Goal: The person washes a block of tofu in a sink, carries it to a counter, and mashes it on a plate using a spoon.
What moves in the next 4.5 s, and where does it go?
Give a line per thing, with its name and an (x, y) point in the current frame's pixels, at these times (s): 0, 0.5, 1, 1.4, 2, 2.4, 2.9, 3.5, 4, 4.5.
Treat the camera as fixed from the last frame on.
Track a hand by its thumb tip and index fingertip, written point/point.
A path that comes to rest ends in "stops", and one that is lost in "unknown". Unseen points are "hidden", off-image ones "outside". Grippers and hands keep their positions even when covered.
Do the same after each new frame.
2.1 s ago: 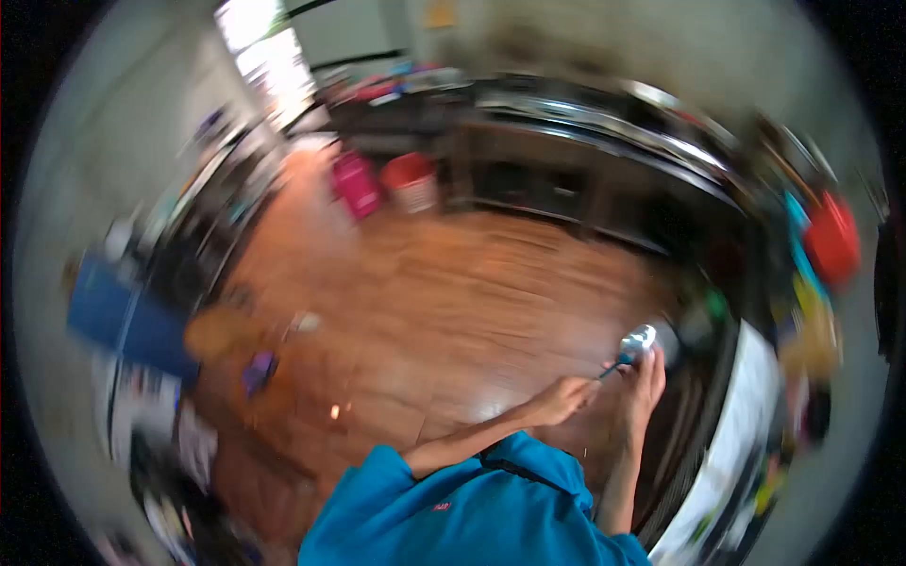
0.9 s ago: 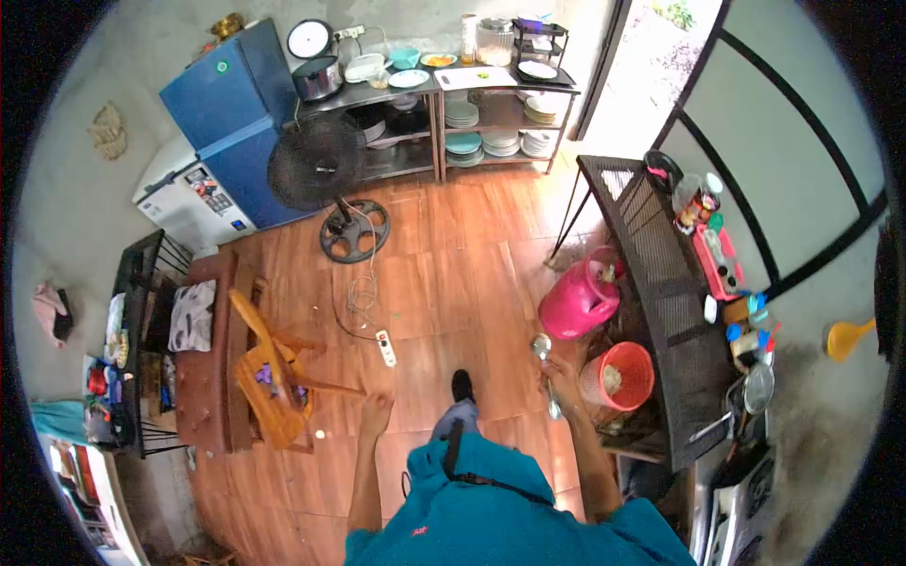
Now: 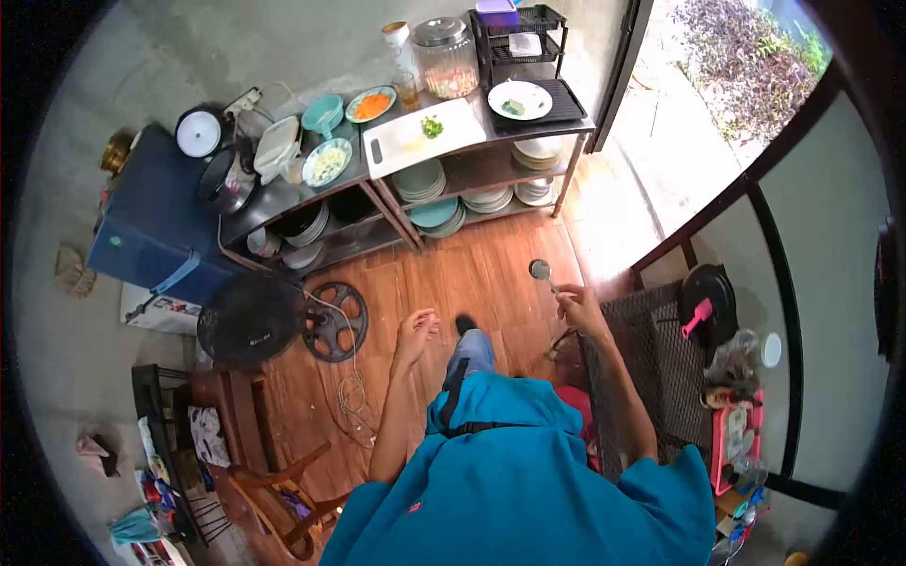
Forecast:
metal spoon: (549, 284) (529, 110) (531, 100) (534, 101) (534, 106) (543, 99) (543, 108) (546, 89) (540, 106) (541, 78)
white tofu: (514, 106) (514, 106) (514, 106) (527, 103) (530, 100) (529, 98) (532, 104) (530, 94) (533, 107) (528, 101)
left hand: (433, 315)/(436, 310) (490, 135)/(484, 136) (502, 114)/(496, 115) (500, 120)/(495, 121) (512, 128)/(507, 133) (513, 128)/(505, 130) (520, 121)/(513, 124) (517, 121)/(508, 124) (516, 120)/(509, 125) (507, 119)/(502, 121)
right hand: (561, 299)/(554, 296) (544, 121)/(540, 121) (538, 107)/(538, 108) (544, 104)/(543, 106) (539, 114)/(538, 109) (553, 97)/(550, 103) (551, 108)/(549, 110) (557, 92)/(559, 94) (547, 109)/(550, 112) (553, 81)/(549, 81)

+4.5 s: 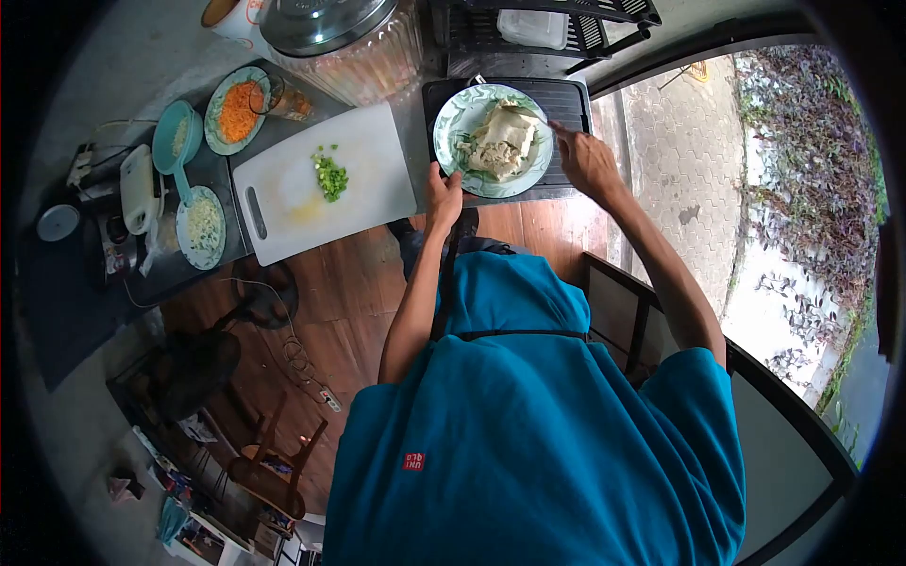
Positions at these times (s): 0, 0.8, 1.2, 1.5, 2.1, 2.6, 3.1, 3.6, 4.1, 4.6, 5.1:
metal spoon: (542, 122) (536, 144) (525, 144) (528, 159) (525, 182) (523, 180) (512, 184) (511, 178) (502, 179) (502, 162) (500, 143)
left hand: (457, 173)/(449, 166) (458, 168)/(451, 162) (455, 167)/(448, 160) (461, 173)/(452, 166) (486, 185)/(479, 172) (489, 183)/(484, 171) (488, 183)/(484, 172) (483, 182)/(481, 168) (477, 184)/(475, 168) (463, 185)/(458, 168) (460, 183)/(456, 174)
right hand: (563, 143)/(556, 131) (558, 161)/(552, 155) (543, 163)/(537, 156) (545, 183)/(537, 169) (541, 210)/(535, 192) (541, 205)/(535, 191) (530, 211)/(523, 194) (533, 203)/(525, 188) (529, 195)/(516, 186) (527, 181)/(515, 169) (513, 158)/(517, 160)

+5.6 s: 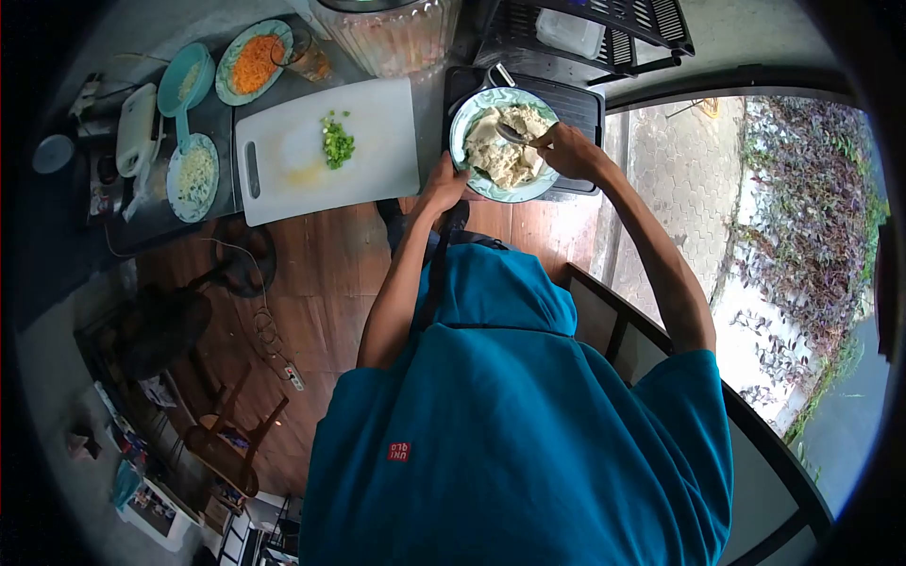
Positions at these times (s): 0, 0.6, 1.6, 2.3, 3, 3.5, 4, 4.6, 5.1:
metal spoon: (525, 140) (527, 146) (550, 155) (544, 181) (568, 165) (555, 169) (546, 172) (554, 161) (533, 174)
left hand: (465, 169)/(462, 159) (467, 169)/(464, 160) (467, 171)/(462, 158) (471, 178)/(467, 164) (487, 183)/(487, 170) (501, 191)/(507, 192) (492, 185)/(493, 175) stops
right hand: (540, 152)/(535, 146) (546, 155)/(549, 157) (559, 171)/(553, 166) (554, 200)/(549, 189) (578, 185)/(579, 181) (563, 196)/(560, 180) (552, 197)/(550, 181) (561, 185)/(557, 168) (543, 203)/(539, 185)

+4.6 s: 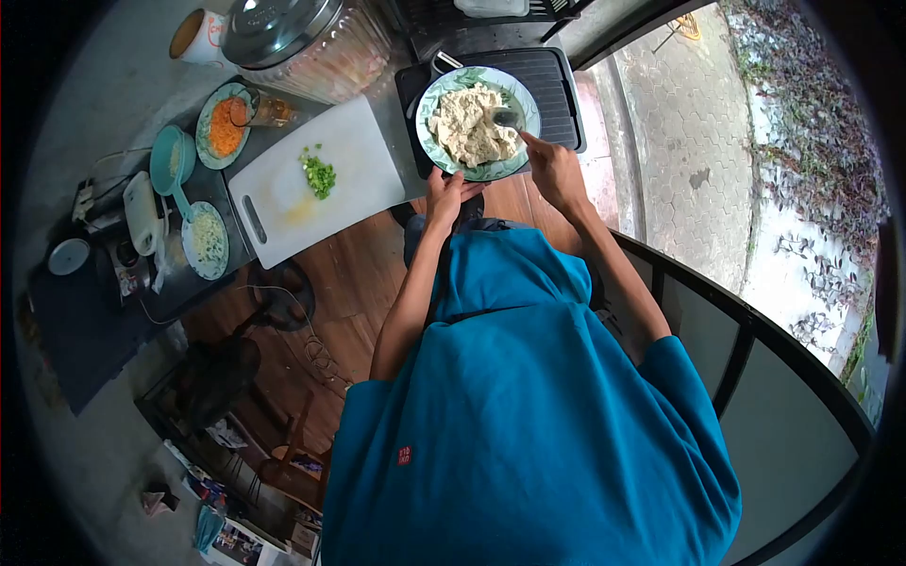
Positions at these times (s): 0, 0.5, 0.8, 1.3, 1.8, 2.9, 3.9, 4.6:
metal spoon: (518, 130) (504, 150) (497, 168) (497, 169) (473, 156) (478, 156) (496, 131) (516, 104)
left hand: (461, 170)/(462, 158) (463, 171)/(463, 160) (461, 171)/(461, 160) (456, 171)/(458, 160) (455, 171)/(459, 160) (452, 170)/(456, 159) (445, 168)/(448, 157) (438, 162)/(441, 152)
right hand: (532, 153)/(524, 136) (523, 175)/(515, 158) (522, 183)/(510, 168) (517, 176)/(509, 171) (493, 165)/(490, 166) (500, 164)/(498, 164) (520, 147)/(503, 128) (539, 118)/(525, 104)

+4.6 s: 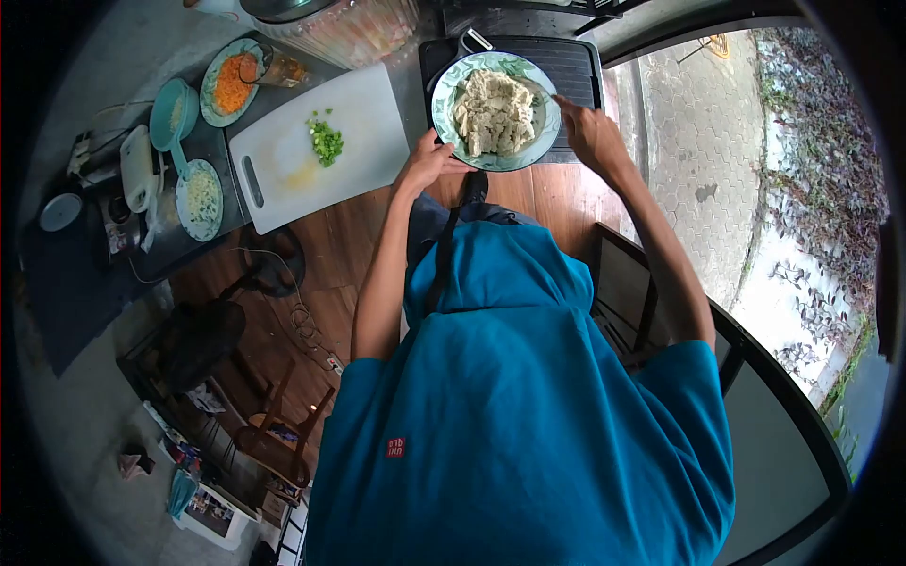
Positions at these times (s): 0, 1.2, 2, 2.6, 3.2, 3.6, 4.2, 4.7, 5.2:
metal spoon: (545, 93) (512, 86) (525, 108) (550, 104) (540, 117) (555, 133) (544, 111) (526, 99) (530, 124)
white tofu: (494, 112) (490, 121) (491, 119) (499, 120) (498, 123) (506, 123) (504, 116) (503, 115) (520, 116)
left hand: (454, 141)/(458, 131) (441, 130)/(445, 126) (446, 136)/(447, 135) (467, 151)/(459, 136) (469, 154)/(447, 132) (504, 164)/(507, 154) (491, 155)/(502, 160) (461, 148)/(460, 147) (498, 164)/(493, 145)
right hand: (567, 112)/(554, 95) (535, 101)/(512, 86) (542, 134)/(531, 115) (565, 134)/(559, 110) (553, 153)/(546, 116) (560, 163)/(563, 136) (553, 148)/(551, 115) (544, 119)/(530, 102) (544, 153)/(537, 119)

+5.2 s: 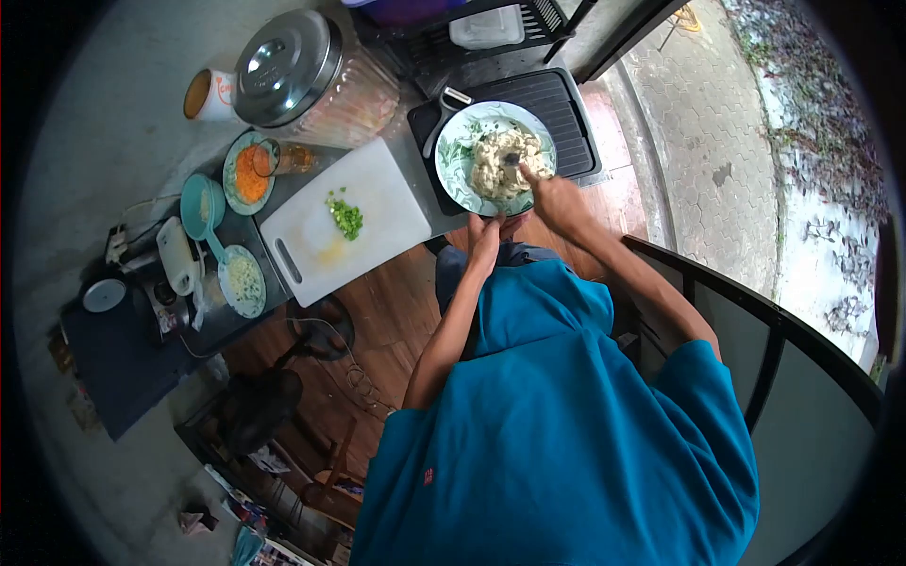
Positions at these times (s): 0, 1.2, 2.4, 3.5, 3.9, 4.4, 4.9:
metal spoon: (521, 167) (533, 169) (527, 165) (529, 167) (550, 131) (521, 159) (528, 156)
left hand: (502, 211)/(494, 194) (479, 203)/(469, 198) (480, 199)/(472, 192) stops
right hand: (541, 190)/(526, 160) (549, 199)/(540, 166) (553, 170)/(544, 163) (538, 169)/(545, 173) (567, 137)/(568, 130) (552, 181)/(530, 158) (556, 165)/(546, 161)

